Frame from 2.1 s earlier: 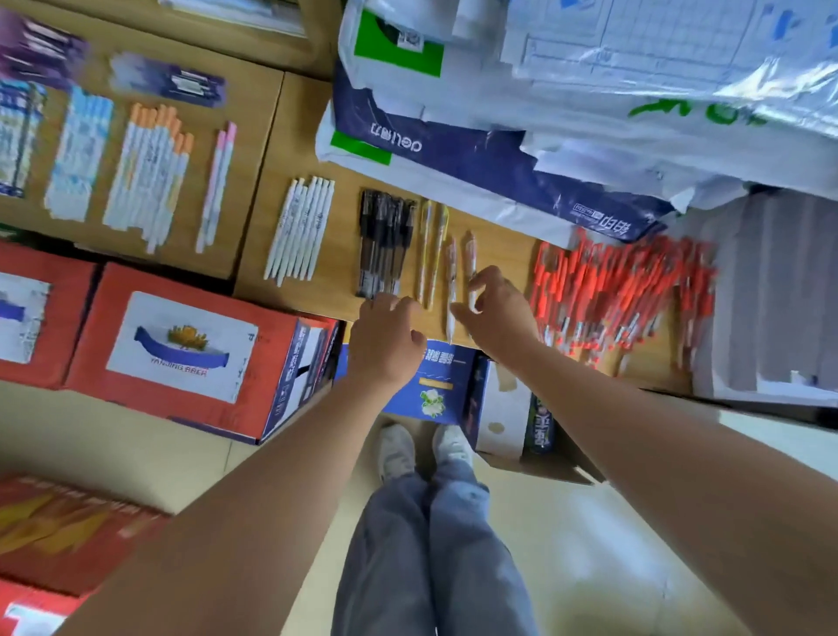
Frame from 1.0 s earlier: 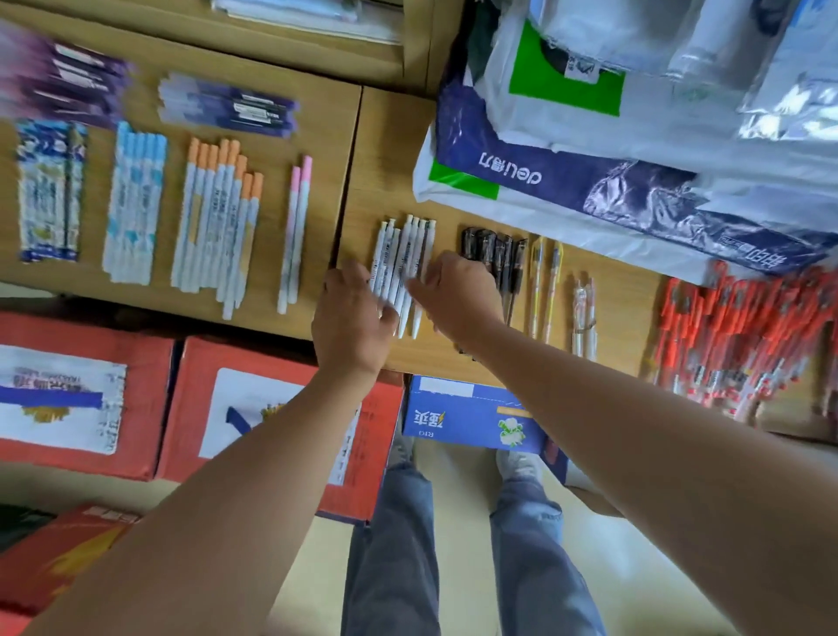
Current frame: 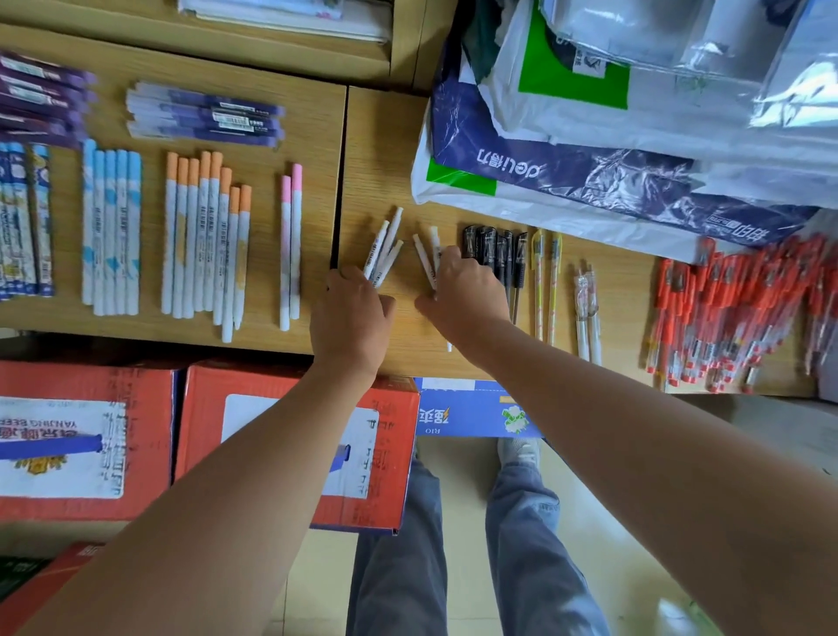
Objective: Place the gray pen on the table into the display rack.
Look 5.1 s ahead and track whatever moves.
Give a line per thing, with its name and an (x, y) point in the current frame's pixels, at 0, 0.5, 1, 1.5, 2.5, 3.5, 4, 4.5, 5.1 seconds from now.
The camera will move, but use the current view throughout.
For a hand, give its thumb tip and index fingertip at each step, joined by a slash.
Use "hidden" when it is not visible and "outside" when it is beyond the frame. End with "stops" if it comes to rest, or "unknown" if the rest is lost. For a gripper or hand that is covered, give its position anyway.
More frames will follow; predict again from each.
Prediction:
bunch of gray-white pens: (384, 252) (396, 251) (731, 315) outside hidden hidden hidden hidden outside
bunch of gray-white pens: (432, 269) (448, 276) (775, 357) outside outside outside outside stops
left hand: (371, 285)/(354, 279) (401, 284)/(394, 291) (694, 336)/(700, 357) outside outside outside outside outside outside
right hand: (423, 289)/(447, 268) (433, 284)/(446, 284) (757, 350)/(723, 373) outside outside outside unknown

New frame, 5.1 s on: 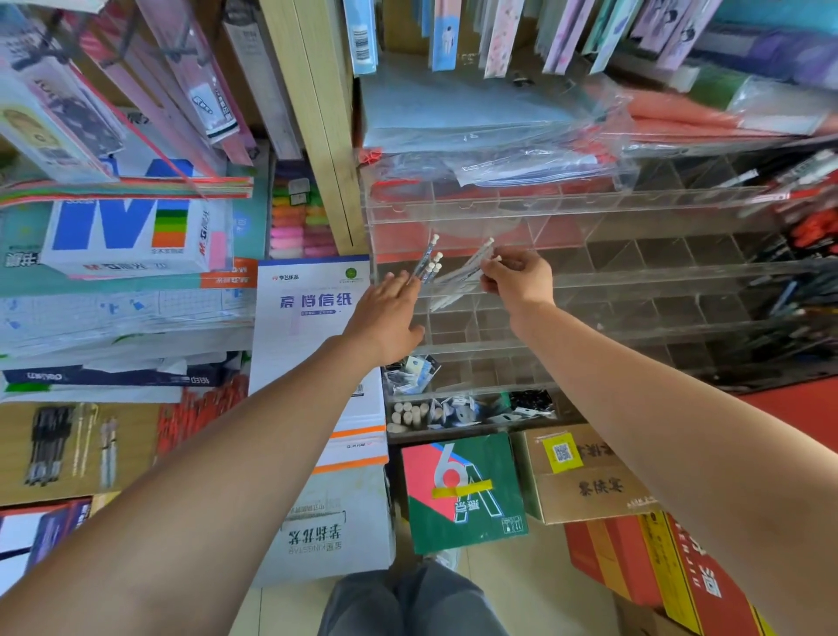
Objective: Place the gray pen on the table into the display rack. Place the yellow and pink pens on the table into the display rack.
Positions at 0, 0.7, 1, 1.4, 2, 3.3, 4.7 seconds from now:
pair of yellow pens: (84, 439) (84, 439) (84, 439) (84, 439) (84, 439) (91, 426) (97, 463)
bunch of pale pink clear pens: (109, 451) (109, 451) (109, 451) (109, 451) (109, 451) (123, 438) (101, 496)
left hand: (424, 321)/(415, 266) (264, 360)/(271, 354) (77, 465)/(88, 461) outside/(3, 520) outside/(11, 483) (97, 438)/(82, 442) (91, 475)/(101, 483)
right hand: (485, 263)/(492, 255) (279, 347)/(277, 354) (73, 445)/(76, 458) (17, 503)/(15, 508) (45, 472)/(41, 479) (123, 442)/(138, 430) (107, 478)/(116, 487)

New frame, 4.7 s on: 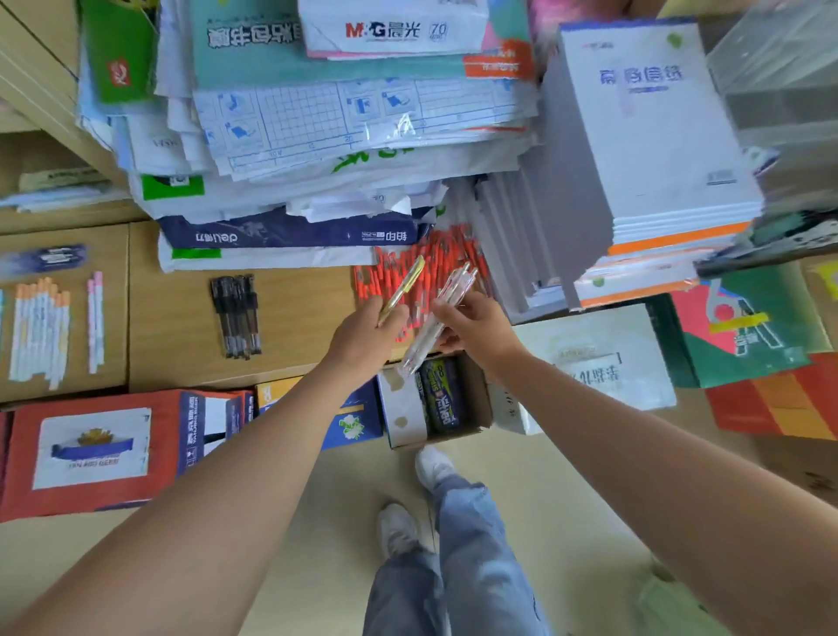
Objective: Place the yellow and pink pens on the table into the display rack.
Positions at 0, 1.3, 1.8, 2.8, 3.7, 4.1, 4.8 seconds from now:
pair of yellow pens: (401, 291) outside outside outside outside outside hidden
bunch of pale pink clear pens: (437, 319) outside outside outside outside outside hidden
left hand: (405, 301)/(395, 320) outside outside outside outside outside (502, 450)/(498, 462)
right hand: (430, 303)/(433, 316) outside outside outside outside outside (552, 381)/(566, 408)

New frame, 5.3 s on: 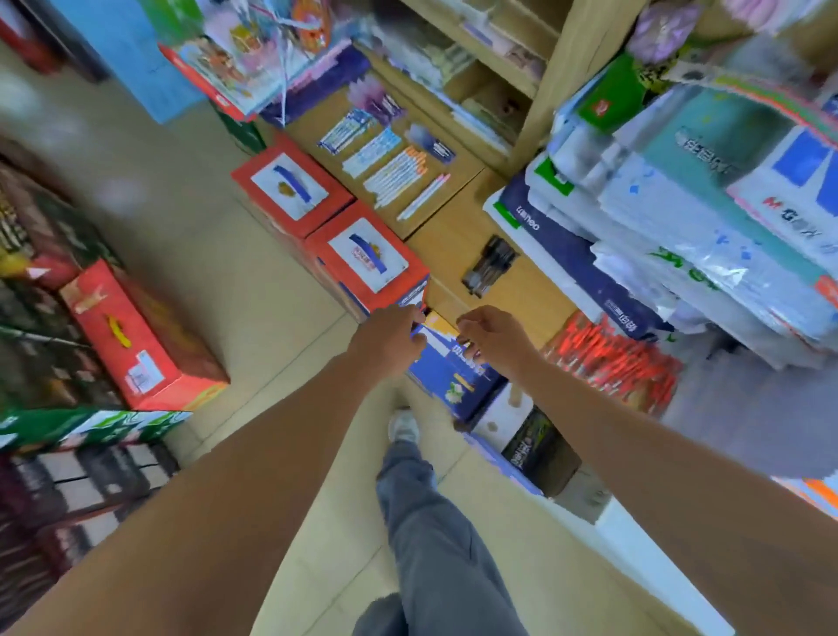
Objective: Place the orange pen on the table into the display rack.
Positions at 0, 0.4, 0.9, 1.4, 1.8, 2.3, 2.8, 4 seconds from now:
bunch of orange-capped white pens: (390, 170) (390, 170) (390, 170) (390, 170) (390, 170) (400, 164) (399, 160) (374, 144)
left hand: (417, 331)/(417, 317) (368, 213)/(372, 211) (357, 156)/(360, 163) (376, 165)/(376, 163) (387, 174)/(383, 161) (396, 179)/(382, 162) (395, 178)/(380, 174) (376, 153)/(366, 160)
right hand: (467, 325)/(461, 329) (419, 226)/(412, 229) (397, 181)/(396, 188) (396, 171)/(408, 190) (395, 178)/(420, 186) (387, 176)/(417, 184) (391, 178)/(418, 187) (393, 167)/(391, 175)

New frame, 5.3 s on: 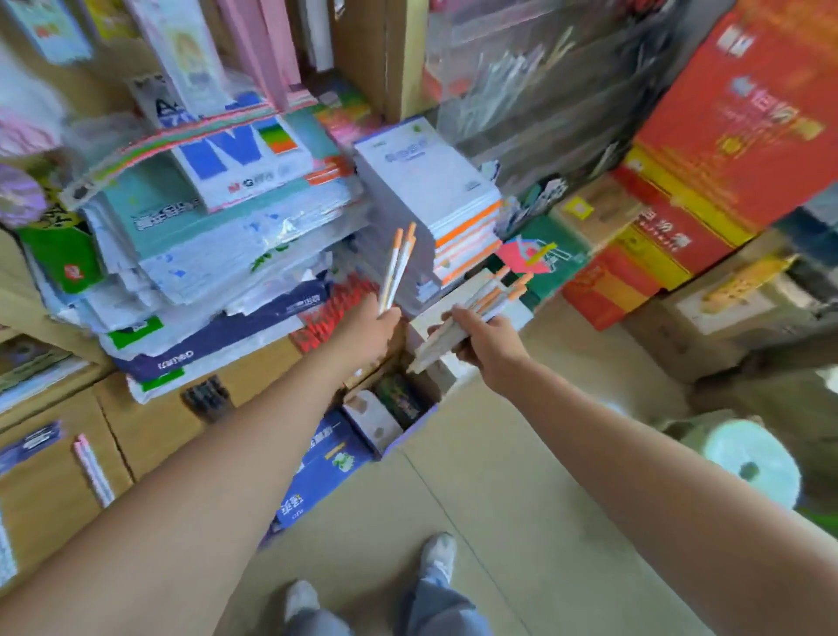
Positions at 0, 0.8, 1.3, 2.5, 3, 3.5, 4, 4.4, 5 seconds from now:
bunch of orange-capped white pens: (395, 271) (556, 108) (567, 58) (570, 31) (570, 28) (607, 9) outside (605, 13) (598, 15)
bunch of orange-capped white pens: (471, 319) (634, 120) (661, 30) outside outside outside stops
left hand: (396, 307)/(387, 321) (552, 132)/(545, 143) (568, 83)/(563, 90) (573, 57)/(565, 66) (571, 55)/(562, 65) (598, 46)/(590, 54) (591, 40)/(572, 33) (587, 56)/(566, 44) (591, 58)/(569, 45)
right hand: (450, 310)/(444, 329) (591, 153)/(594, 165) (607, 73)/(610, 82) (582, 20)/(582, 28) (583, 28)/(580, 30) (599, 13)/(596, 23) outside (597, 12)/(595, 16) (597, 12)/(591, 25)

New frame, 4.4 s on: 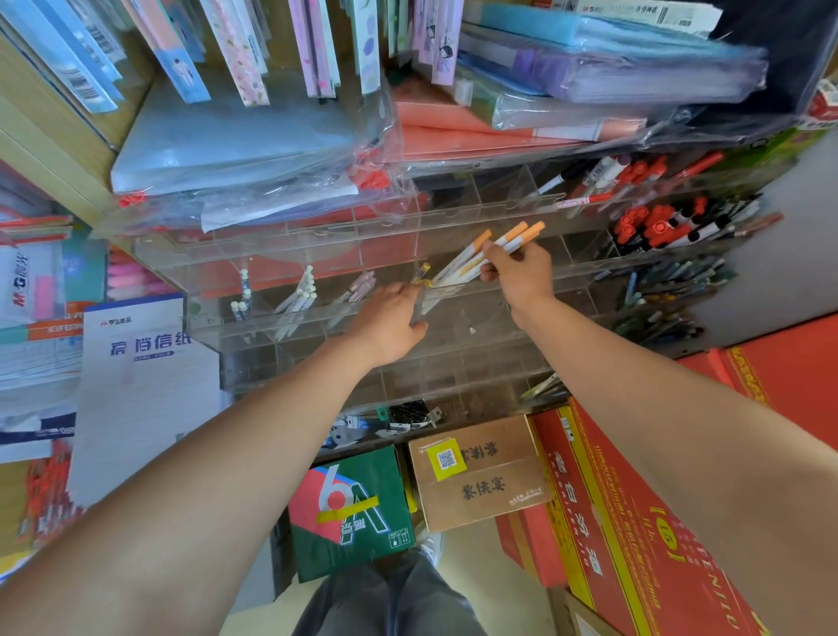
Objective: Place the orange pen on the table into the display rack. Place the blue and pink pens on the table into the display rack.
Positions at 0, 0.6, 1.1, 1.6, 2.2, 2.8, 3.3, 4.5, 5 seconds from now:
bunch of orange-capped white pens: (484, 261) (469, 263) (460, 258) (461, 260) (458, 269) (438, 296) hidden hidden hidden
left hand: (427, 317)/(420, 277) (429, 324)/(421, 281) (421, 311)/(419, 257) (423, 306)/(425, 242) (418, 308)/(419, 271) (295, 376)/(311, 371) outside outside outside
right hand: (488, 246)/(489, 248) (488, 245)/(481, 256) (477, 224)/(493, 228) (475, 231)/(487, 234) (462, 258)/(493, 243) (337, 348)/(335, 360) outside outside outside

